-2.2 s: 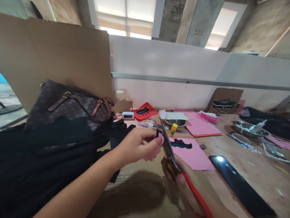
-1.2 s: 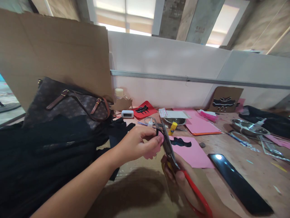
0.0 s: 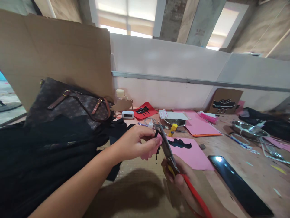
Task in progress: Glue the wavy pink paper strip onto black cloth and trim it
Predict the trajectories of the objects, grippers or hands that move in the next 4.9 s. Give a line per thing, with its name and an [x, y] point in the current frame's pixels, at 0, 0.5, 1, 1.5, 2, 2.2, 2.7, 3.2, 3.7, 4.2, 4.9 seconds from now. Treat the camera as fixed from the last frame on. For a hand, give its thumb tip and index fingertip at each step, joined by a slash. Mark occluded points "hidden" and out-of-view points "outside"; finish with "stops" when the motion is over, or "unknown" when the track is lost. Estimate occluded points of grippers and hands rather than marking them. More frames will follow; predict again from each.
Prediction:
wavy pink paper strip backed with black cloth: [153, 145] [157, 138] [159, 139] [159, 140] [159, 139] [159, 139] [158, 140] [157, 142] [155, 141] [155, 141] [153, 140]
thin black cloth trimming: [157, 154] [157, 154] [155, 154] [156, 155] [156, 156] [156, 156] [156, 156] [155, 157] [154, 157] [152, 156] [148, 157]
left hand: [162, 139]/[154, 151] [161, 137]/[155, 148] [161, 139]/[154, 151] [162, 140]/[153, 153] [162, 140]/[152, 152] [162, 140]/[152, 153] [161, 140]/[153, 153] [160, 142]/[151, 153] [158, 143]/[151, 152] [156, 144]/[150, 152] [155, 144]/[149, 152]
right hand: [175, 173]/[162, 167] [176, 174]/[162, 164] [167, 169]/[160, 167] [165, 168]/[161, 168] [164, 168]/[161, 169] [166, 169]/[161, 169] [175, 174]/[161, 166] [173, 177]/[160, 170] [175, 176]/[162, 171] [171, 177]/[161, 169] [166, 176]/[162, 170]

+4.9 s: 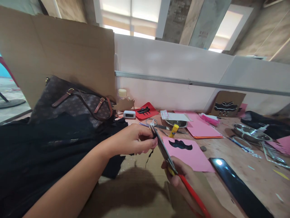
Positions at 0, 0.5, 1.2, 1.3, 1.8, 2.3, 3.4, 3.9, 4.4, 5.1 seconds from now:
scissors with red and yellow handles: [173, 168] [169, 151] [162, 151] [163, 150] [163, 151] [162, 151] [164, 153] [165, 153] [172, 161] [163, 173]
wavy pink paper strip backed with black cloth: [155, 139] [140, 144] [134, 160] [133, 160] [137, 163] [140, 164] [137, 163] [137, 159] [144, 170] [148, 181]
thin black cloth trimming: [150, 156] [141, 172] stops
left hand: [157, 143]/[150, 151] [147, 134]/[146, 140] [141, 149]/[141, 149] [141, 149]/[142, 149] [143, 150]/[143, 149] [138, 169]/[149, 157] [141, 161]/[146, 159] [143, 153]/[140, 154] [148, 163]/[145, 161] [149, 174]/[146, 170]
right hand: [168, 176]/[163, 170] [165, 154]/[164, 149] [162, 155]/[160, 146] [162, 155]/[160, 145] [162, 155]/[161, 146] [163, 156]/[161, 149] [164, 158]/[161, 149] [163, 157]/[162, 147] [159, 164]/[163, 154] [151, 180]/[156, 165]

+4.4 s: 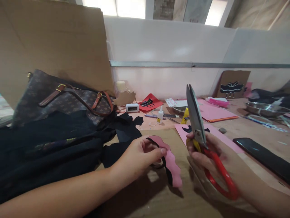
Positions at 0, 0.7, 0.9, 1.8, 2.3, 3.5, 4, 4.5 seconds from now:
scissors with red and yellow handles: [203, 144] [193, 161] [193, 162] [188, 163] [204, 146] hidden [205, 158] [204, 159]
wavy pink paper strip backed with black cloth: [169, 160] [178, 175] [175, 166] [180, 187] [159, 140] [174, 97] [173, 103] [174, 104]
left hand: [174, 150]/[167, 150] [177, 165]/[170, 161] [174, 164]/[166, 161] [178, 191]/[180, 190] [169, 140]/[165, 139] [183, 107]/[184, 98] [182, 118]/[181, 108] [179, 122]/[180, 108]
right hand: [186, 151]/[186, 139] [181, 173]/[180, 153] [179, 167]/[179, 156] [179, 175]/[173, 154] [198, 149]/[187, 140] unknown

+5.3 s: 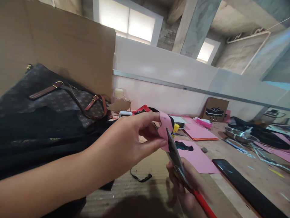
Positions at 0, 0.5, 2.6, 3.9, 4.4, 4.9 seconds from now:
wavy pink paper strip backed with black cloth: [165, 125] [165, 122] [166, 117] [173, 107] [172, 106] [163, 112]
left hand: [164, 142]/[172, 133] [161, 138]/[166, 133] [158, 136]/[162, 132] [156, 133]/[162, 127] [154, 132]/[163, 122] [154, 132]/[158, 127]
right hand: [182, 190]/[169, 168] [177, 186]/[167, 174] [180, 185]/[168, 172] unknown

